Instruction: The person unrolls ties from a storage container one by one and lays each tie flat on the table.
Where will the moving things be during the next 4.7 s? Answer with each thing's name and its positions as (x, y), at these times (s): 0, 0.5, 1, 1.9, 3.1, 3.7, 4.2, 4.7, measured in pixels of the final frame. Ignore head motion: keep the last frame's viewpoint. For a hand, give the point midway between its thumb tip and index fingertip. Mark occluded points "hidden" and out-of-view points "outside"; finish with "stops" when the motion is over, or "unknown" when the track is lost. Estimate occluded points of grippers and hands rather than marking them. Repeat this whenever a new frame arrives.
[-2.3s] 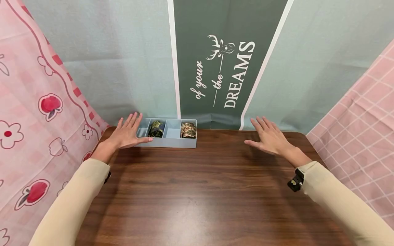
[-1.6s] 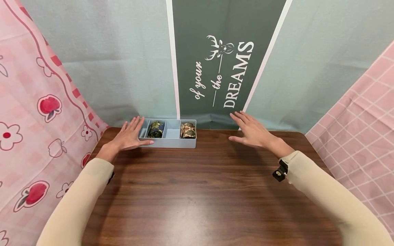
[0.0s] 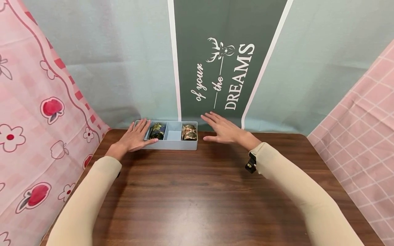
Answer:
beige floral patterned tie: (190, 133) (190, 133) (190, 133) (189, 134) (189, 133) (193, 130) (205, 133) (215, 141)
right hand: (206, 128) (198, 128) (192, 130) (190, 135) (191, 131) (196, 126) (207, 129) (219, 139)

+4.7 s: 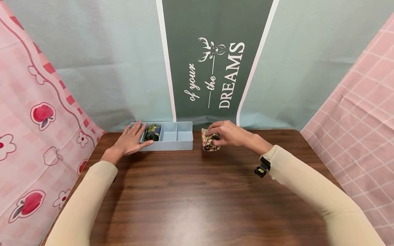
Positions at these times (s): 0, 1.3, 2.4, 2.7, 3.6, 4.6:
beige floral patterned tie: (210, 140) (236, 162) (240, 166) stops
right hand: (214, 138) (241, 159) (246, 165) (245, 166) (245, 166) (247, 163)

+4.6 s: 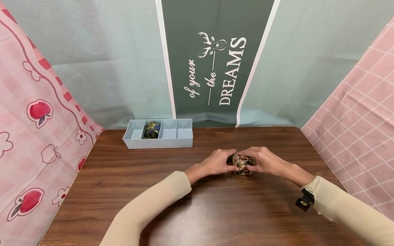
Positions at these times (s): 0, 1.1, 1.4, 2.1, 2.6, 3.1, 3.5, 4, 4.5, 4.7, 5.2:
beige floral patterned tie: (241, 164) (245, 166) (245, 166) (245, 166) (246, 166) (248, 166) (250, 166) (251, 165) (251, 166) stops
left hand: (243, 160) (239, 168) (239, 171) (241, 172) (241, 172) (240, 172) (239, 172) (240, 172) (243, 169) (248, 170) (252, 173)
right hand: (247, 161) (256, 163) (257, 163) (254, 162) (258, 163) (266, 163) (272, 161) (270, 161) stops

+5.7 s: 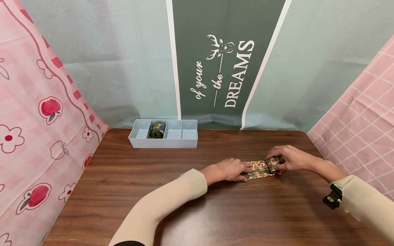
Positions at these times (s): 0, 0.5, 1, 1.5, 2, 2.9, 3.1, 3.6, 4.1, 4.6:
left hand: (256, 177) (254, 178) (249, 179) (246, 178) (242, 179) (241, 178) (246, 176) (254, 176) (252, 177) (251, 178)
right hand: (275, 165) (278, 167) (277, 165) (281, 168) (281, 170) (288, 170) (289, 170) (287, 171) (282, 172) (287, 170)

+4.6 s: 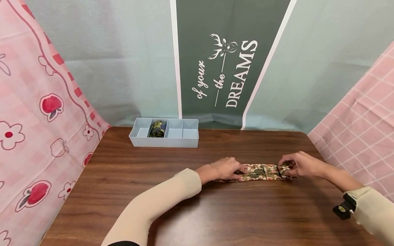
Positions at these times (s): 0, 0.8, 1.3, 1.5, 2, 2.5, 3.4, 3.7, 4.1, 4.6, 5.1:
left hand: (251, 178) (245, 179) (241, 179) (241, 179) (238, 179) (239, 179) (255, 176) (253, 177) (252, 177) (248, 178) (244, 178)
right hand: (288, 171) (289, 173) (291, 174) (294, 173) (303, 172) (301, 171) (297, 171) (297, 172) (298, 172) stops

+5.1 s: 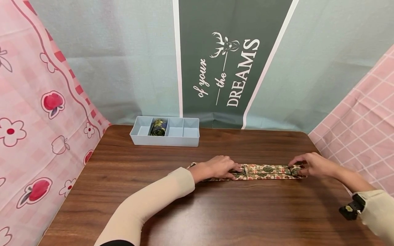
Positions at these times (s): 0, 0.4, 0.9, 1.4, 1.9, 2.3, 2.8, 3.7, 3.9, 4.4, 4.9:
beige floral patterned tie: (248, 172) (247, 173) (245, 172) (245, 172) (244, 172) (244, 172) (246, 173) (248, 172) (247, 172) (243, 172) (239, 173)
left hand: (245, 177) (243, 178) (241, 178) (237, 178) (236, 178) (238, 176) (248, 174) (252, 178) (250, 178) (245, 178) (239, 178)
right hand: (300, 170) (303, 171) (301, 172) (302, 172) (308, 172) (307, 173) (305, 171) (305, 173) (306, 173) (310, 172) (309, 176)

